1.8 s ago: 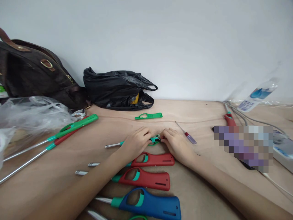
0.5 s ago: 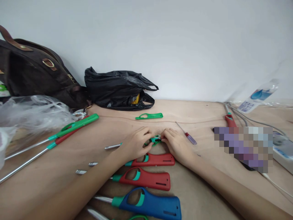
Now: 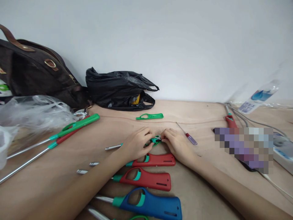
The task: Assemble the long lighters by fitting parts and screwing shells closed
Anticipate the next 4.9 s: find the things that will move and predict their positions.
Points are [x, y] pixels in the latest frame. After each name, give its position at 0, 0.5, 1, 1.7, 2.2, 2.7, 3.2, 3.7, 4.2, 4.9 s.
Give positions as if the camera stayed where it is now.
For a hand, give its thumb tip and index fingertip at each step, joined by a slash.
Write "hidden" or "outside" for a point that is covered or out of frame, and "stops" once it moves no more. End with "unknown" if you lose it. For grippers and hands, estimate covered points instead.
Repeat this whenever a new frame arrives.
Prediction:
left hand: [152, 142]/[156, 141] [153, 142]/[156, 141] [152, 142]/[155, 141] [152, 143]/[156, 141] [152, 143]/[157, 140] [152, 146]/[157, 141] [152, 145]/[156, 142] [152, 145]/[154, 143] [152, 145]/[151, 147] [151, 146]/[152, 147]

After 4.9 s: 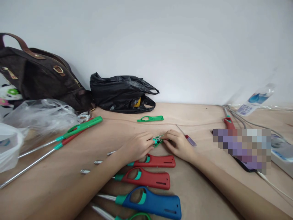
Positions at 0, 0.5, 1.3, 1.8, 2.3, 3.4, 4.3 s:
green long lighter with metal barrel: [157, 141] [156, 141] [154, 143] stops
green lighter shell half: [151, 119] [151, 119] [151, 119] [151, 119] [151, 121] [155, 139] [155, 140]
left hand: [152, 147]/[152, 148] [150, 146]/[153, 148] [143, 137]/[143, 136] [139, 140]/[138, 143] [141, 140]/[139, 143] [142, 141]/[148, 140] [140, 142]/[148, 141]
right hand: [166, 141]/[161, 142] [167, 141]/[166, 141] [165, 144]/[166, 145] [160, 128]/[162, 134] [158, 122]/[157, 119] [158, 143]/[154, 141] [159, 144]/[154, 142]

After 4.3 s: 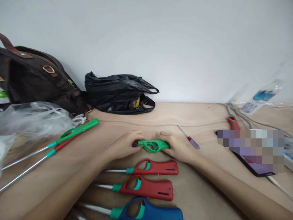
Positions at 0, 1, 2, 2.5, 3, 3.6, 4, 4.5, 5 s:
green lighter shell half: [156, 144] [156, 144] [156, 145] [155, 145] [155, 146] [161, 138] [159, 145] [158, 146] [157, 146]
left hand: [140, 147]/[149, 145] [139, 146]/[143, 148] [140, 146]/[149, 143] [136, 144]/[146, 146] [137, 146]/[144, 148] [140, 144]/[145, 139] [139, 145]/[147, 135] [138, 146]/[147, 137] [140, 147]/[144, 146]
right hand: [160, 148]/[155, 146] [162, 148]/[156, 146] [163, 149]/[156, 146] [162, 148]/[157, 147] [156, 155]/[156, 142] [161, 144]/[162, 138] [160, 150]/[163, 144] [159, 151]/[156, 143] [158, 152]/[152, 143]

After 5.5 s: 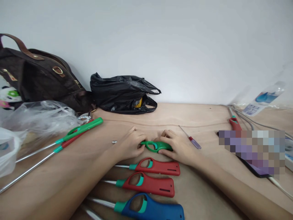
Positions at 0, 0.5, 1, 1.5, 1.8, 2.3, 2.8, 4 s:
green long lighter with metal barrel: [153, 147] [153, 146] [153, 147] [154, 147] [154, 147] [155, 147] [154, 146] [157, 135]
green lighter shell half: [158, 145] [158, 145] [158, 145] [159, 145] [159, 145] [159, 145] [158, 144] [160, 135]
left hand: [143, 146]/[146, 146] [143, 144]/[145, 146] [142, 145]/[144, 146] [142, 145]/[145, 146] [142, 145]/[146, 146] [149, 148]/[149, 144] [147, 148]/[146, 145] [133, 131]/[137, 130]
right hand: [160, 151]/[154, 142] [161, 152]/[154, 142] [162, 153]/[154, 141] [162, 150]/[155, 143] [162, 150]/[154, 142] [163, 151]/[156, 143] [161, 150]/[160, 145] [162, 139]/[166, 139]

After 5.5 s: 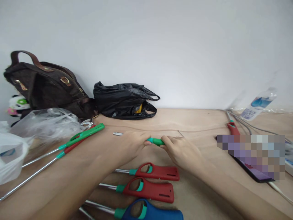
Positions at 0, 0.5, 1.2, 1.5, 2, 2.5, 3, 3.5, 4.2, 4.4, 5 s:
green long lighter with metal barrel: [156, 142] [156, 144] [157, 143] [159, 139] [166, 148] [177, 145] [181, 143] [178, 147] [168, 150] [167, 148] [163, 154]
green lighter shell half: [159, 141] [159, 144] [160, 142] [161, 140] [174, 165] [186, 161] [192, 159] [188, 163] [179, 167] [178, 166] [175, 172]
left hand: [147, 141]/[144, 146] [147, 145]/[145, 150] [152, 140]/[153, 142] [141, 127]/[141, 124] [159, 119]/[163, 132] [168, 113]/[171, 128] [185, 138]/[182, 136] [185, 140]/[182, 144] [163, 134]/[166, 142] [162, 124]/[163, 131] [166, 162]/[169, 152]
right hand: [162, 145]/[165, 147] [162, 148]/[165, 149] [160, 145]/[164, 149] [161, 139]/[165, 150] [161, 137]/[162, 156] [168, 129]/[169, 147] [172, 132]/[177, 156] [169, 133]/[169, 150] [168, 142]/[165, 160] [168, 143]/[168, 165] [166, 151]/[166, 175]

